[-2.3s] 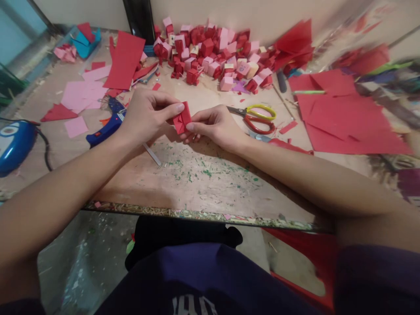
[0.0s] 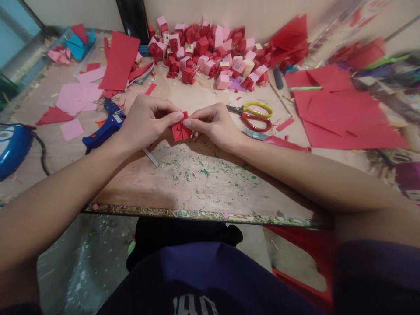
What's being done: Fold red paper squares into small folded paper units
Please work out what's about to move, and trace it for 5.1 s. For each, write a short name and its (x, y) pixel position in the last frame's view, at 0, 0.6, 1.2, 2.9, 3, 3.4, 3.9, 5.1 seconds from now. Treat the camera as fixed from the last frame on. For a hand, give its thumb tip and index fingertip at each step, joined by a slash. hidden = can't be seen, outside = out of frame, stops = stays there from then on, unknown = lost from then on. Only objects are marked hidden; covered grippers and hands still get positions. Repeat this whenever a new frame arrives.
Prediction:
folded red paper square: (181, 129) (180, 131) (179, 128) (177, 121) (179, 122) (183, 131) (184, 130) (181, 114)
right hand: (180, 123)/(185, 130) (181, 118)/(185, 125) (177, 123)/(184, 133) (180, 121)/(182, 130) (181, 122)/(182, 130) (184, 117)/(185, 124) (184, 117)/(187, 129) (183, 119)/(185, 120)

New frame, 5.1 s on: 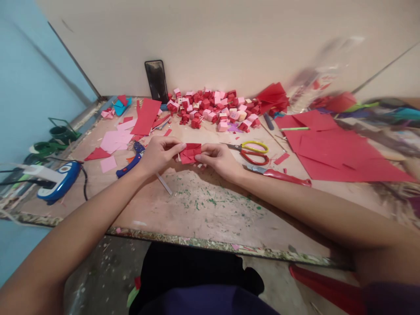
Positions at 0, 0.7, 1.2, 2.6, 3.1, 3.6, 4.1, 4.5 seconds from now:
left hand: (187, 146)/(186, 153) (186, 149)/(186, 155) (187, 151)/(186, 158) (188, 152)/(186, 160) (189, 153)/(186, 160) (189, 152)/(186, 159) (192, 157)/(188, 162) (192, 157)/(190, 161)

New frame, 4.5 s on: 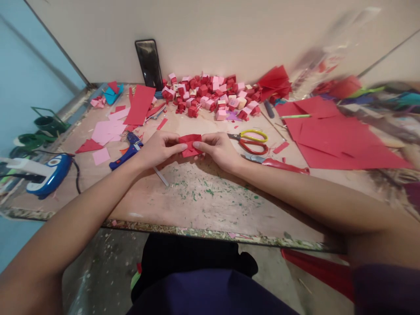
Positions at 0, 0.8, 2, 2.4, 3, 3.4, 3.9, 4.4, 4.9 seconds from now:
left hand: (189, 146)/(186, 151) (185, 145)/(185, 144) (191, 147)/(188, 146) (190, 146)/(186, 149) (191, 148)/(188, 147) (190, 151)/(189, 140) (191, 146)/(191, 141) (186, 141)/(187, 140) (190, 145)/(186, 142)

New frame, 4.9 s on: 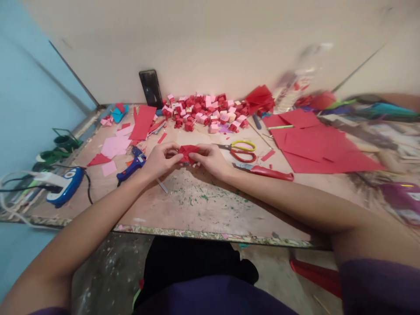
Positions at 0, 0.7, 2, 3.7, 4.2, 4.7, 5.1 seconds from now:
folded red paper square: (188, 154) (193, 156) (188, 163) (186, 160) (185, 160) (185, 161) (188, 163)
left hand: (186, 157)/(183, 154) (190, 156)/(187, 155) (193, 161)/(187, 164) unknown
right hand: (187, 154)/(185, 154) (194, 156)/(191, 158) (189, 161)/(189, 167) stops

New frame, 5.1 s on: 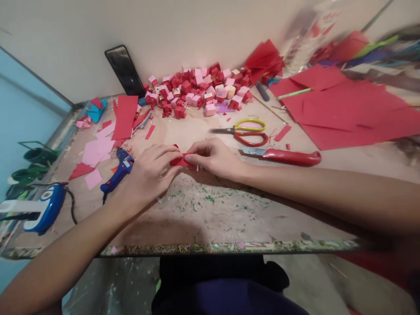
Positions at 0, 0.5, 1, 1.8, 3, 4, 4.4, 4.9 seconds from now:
folded red paper square: (181, 160) (183, 152) (182, 153) (183, 156) (183, 156) (183, 156) (183, 156) (184, 152)
left hand: (183, 165)/(184, 159) (183, 158)/(177, 150) (180, 152)/(174, 150) (181, 154)/(176, 153) (181, 154)/(175, 153) (181, 155)/(176, 154) (180, 154)/(175, 152) (175, 153)/(176, 151)
right hand: (182, 157)/(187, 165) (182, 155)/(181, 154) (186, 151)/(188, 157) (185, 151)/(192, 161) (186, 151)/(194, 161) (186, 151)/(193, 161) (186, 152)/(193, 162) (185, 150)/(186, 156)

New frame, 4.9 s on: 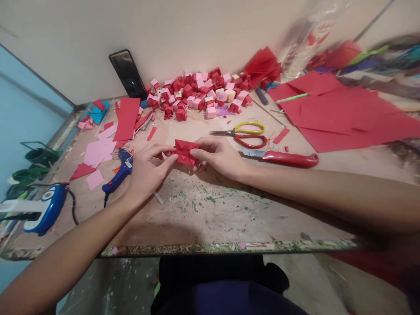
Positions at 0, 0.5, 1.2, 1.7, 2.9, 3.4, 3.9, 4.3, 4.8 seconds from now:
folded red paper square: (186, 153) (183, 158) (184, 154) (174, 149) (174, 149) (178, 153) (176, 151) stops
left hand: (177, 154)/(178, 152) (178, 156)/(179, 155) (169, 152)/(164, 156) (178, 152)/(176, 154) (178, 153)/(176, 154) (184, 158)/(181, 161) (182, 154)/(178, 157) (180, 152)/(178, 155) (179, 150)/(177, 152)
right hand: (187, 151)/(188, 157) (183, 160)/(182, 161) (187, 152)/(189, 158) (190, 145)/(191, 146) (188, 152)/(181, 150) (188, 151)/(191, 155) (188, 151)/(187, 154) (189, 150)/(194, 153) (194, 148)/(193, 145)

